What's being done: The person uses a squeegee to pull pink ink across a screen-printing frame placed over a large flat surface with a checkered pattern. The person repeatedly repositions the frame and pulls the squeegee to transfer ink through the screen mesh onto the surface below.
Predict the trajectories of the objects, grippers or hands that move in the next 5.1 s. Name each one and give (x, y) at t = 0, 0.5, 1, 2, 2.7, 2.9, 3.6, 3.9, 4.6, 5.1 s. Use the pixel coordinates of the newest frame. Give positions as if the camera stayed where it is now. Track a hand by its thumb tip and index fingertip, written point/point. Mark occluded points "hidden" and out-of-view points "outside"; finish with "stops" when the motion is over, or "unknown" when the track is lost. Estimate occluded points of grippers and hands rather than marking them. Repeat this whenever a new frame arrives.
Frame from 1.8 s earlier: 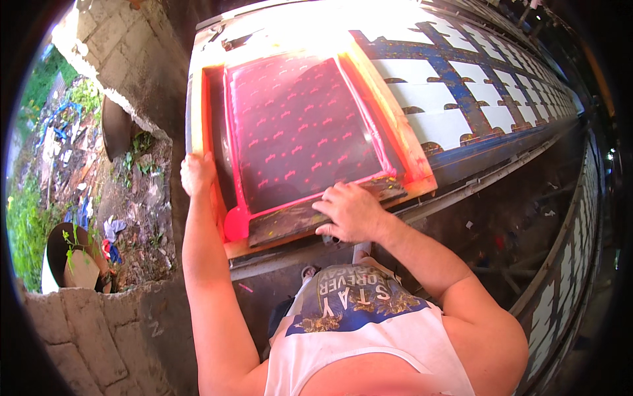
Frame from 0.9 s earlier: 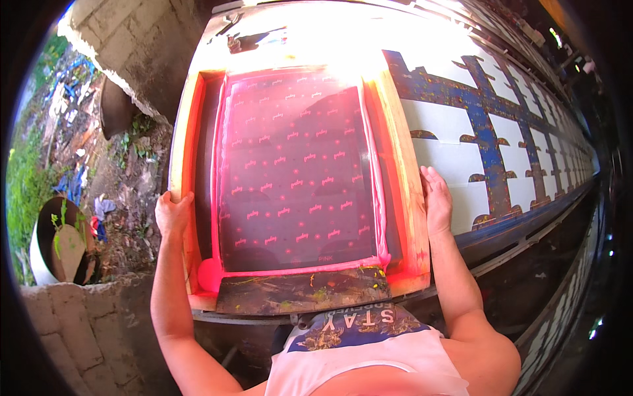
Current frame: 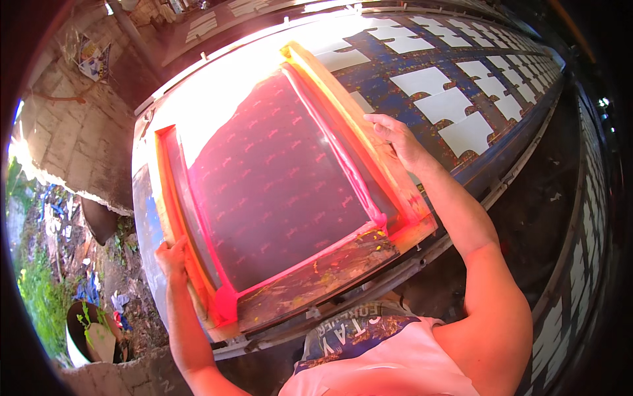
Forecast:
wooden screen-printing frame: (272, 183) (268, 176) (262, 174) (260, 191) stops
dark paint-stained squeegee: (318, 281) (318, 281) (318, 281) (316, 242) (244, 106) (239, 102) (286, 209) (310, 255) (249, 117) (251, 123)
left hand: (183, 237)/(180, 244) (190, 233)/(186, 245) (194, 232)/(186, 241) (204, 235)/(194, 234) (201, 244)/(189, 245) (202, 245)/(189, 245) (202, 237)/(192, 239) (202, 237)/(190, 236) (199, 247)/(185, 246) (197, 247)/(184, 249)
right hand: (372, 127)/(363, 121) (388, 124)/(378, 118) (387, 128)/(379, 118) (328, 247)/(313, 243) (251, 98)/(243, 100) (249, 96)/(242, 93) (290, 207)/(276, 207) (312, 257)/(298, 254) (254, 115)/(244, 117) (254, 120)/(247, 122)

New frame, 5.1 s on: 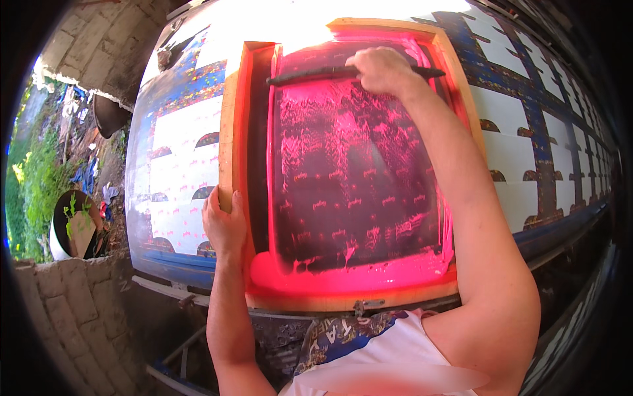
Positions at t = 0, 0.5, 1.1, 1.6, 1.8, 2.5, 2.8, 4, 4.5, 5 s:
wooden screen-printing frame: (346, 158) (346, 158) (362, 162) (364, 154) (360, 155) (410, 147) (463, 138) (499, 158) (500, 164) (500, 164)
dark paint-stained squeegee: (354, 72) (373, 207) (357, 265) (362, 278) (362, 278) (362, 278) (362, 278) (362, 278) (490, 239) (504, 214)
left hand: (236, 194)/(217, 188) (242, 181)/(222, 175) (235, 176)/(216, 178) (228, 182)/(211, 190) (230, 188)/(214, 195) (238, 183)/(230, 191) (303, 177)/(294, 185) (405, 188)/(387, 189) (428, 179)/(404, 176) (440, 176)/(412, 165)
right hand: (366, 75)/(354, 70) (384, 224)/(369, 217) (372, 298)/(377, 272) (476, 179)/(481, 156) (490, 178)/(489, 162) (529, 159)/(515, 139) (546, 161)/(533, 144) (548, 213)/(552, 195) (526, 255)/(522, 247) (527, 231)/(519, 221)

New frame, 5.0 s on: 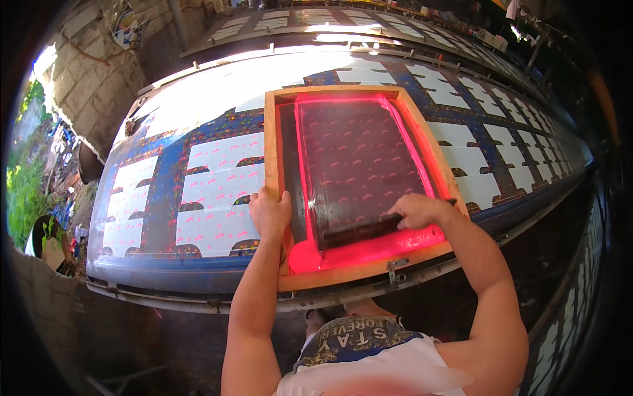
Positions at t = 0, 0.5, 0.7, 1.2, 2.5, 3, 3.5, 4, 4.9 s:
dark paint-stained squeegee: (388, 222) (352, 124) (348, 117) (364, 175) (349, 110) (351, 125) (375, 210) (381, 251) (390, 256)
left hand: (285, 194)/(264, 190) (273, 200)/(256, 198) (271, 203)/(255, 200) (271, 195)/(255, 193) (269, 202)/(252, 197) (269, 199)/(252, 195) (274, 189)/(258, 186) (270, 185)/(253, 185) (260, 196)/(243, 204)
right hand: (401, 228)/(390, 221) (361, 120)/(350, 117) (357, 114)/(347, 112) (379, 172)/(366, 170) (356, 109)/(344, 106) (358, 125)/(349, 122) (385, 212)/(373, 208) (380, 266)/(380, 246) (432, 179)/(438, 156)

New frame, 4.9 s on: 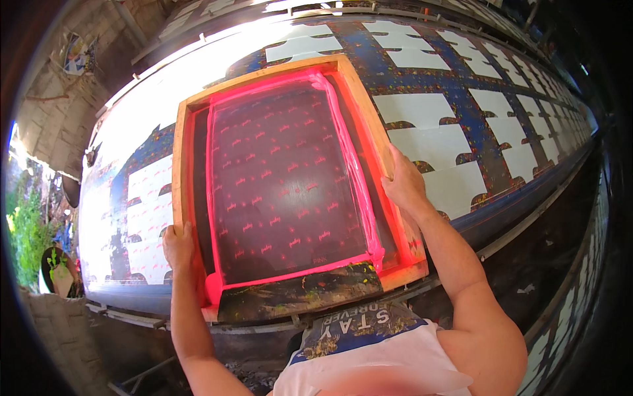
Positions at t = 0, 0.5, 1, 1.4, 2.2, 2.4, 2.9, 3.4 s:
wooden screen-printing frame: (285, 186) (290, 184) (350, 158) (402, 149) (432, 150) (429, 154) (424, 152) (424, 152)
dark paint-stained squeegee: (301, 293) (301, 293) (301, 293) (301, 293) (301, 293) (301, 293) (461, 232) (446, 178)
left hand: (187, 222)/(176, 230) (191, 229)/(184, 233) (237, 205)/(229, 204) (298, 197)/(283, 196) (339, 194)/(322, 197) (340, 193)/(323, 197) (350, 178)/(325, 170) (348, 177)/(325, 170)
right hand: (384, 179)/(393, 146) (397, 167)/(392, 140) (448, 149)/(445, 125) (479, 152)/(479, 131) (494, 158)/(493, 139) (489, 218)/(483, 199) (474, 231)/(464, 226) (457, 178)/(446, 170)

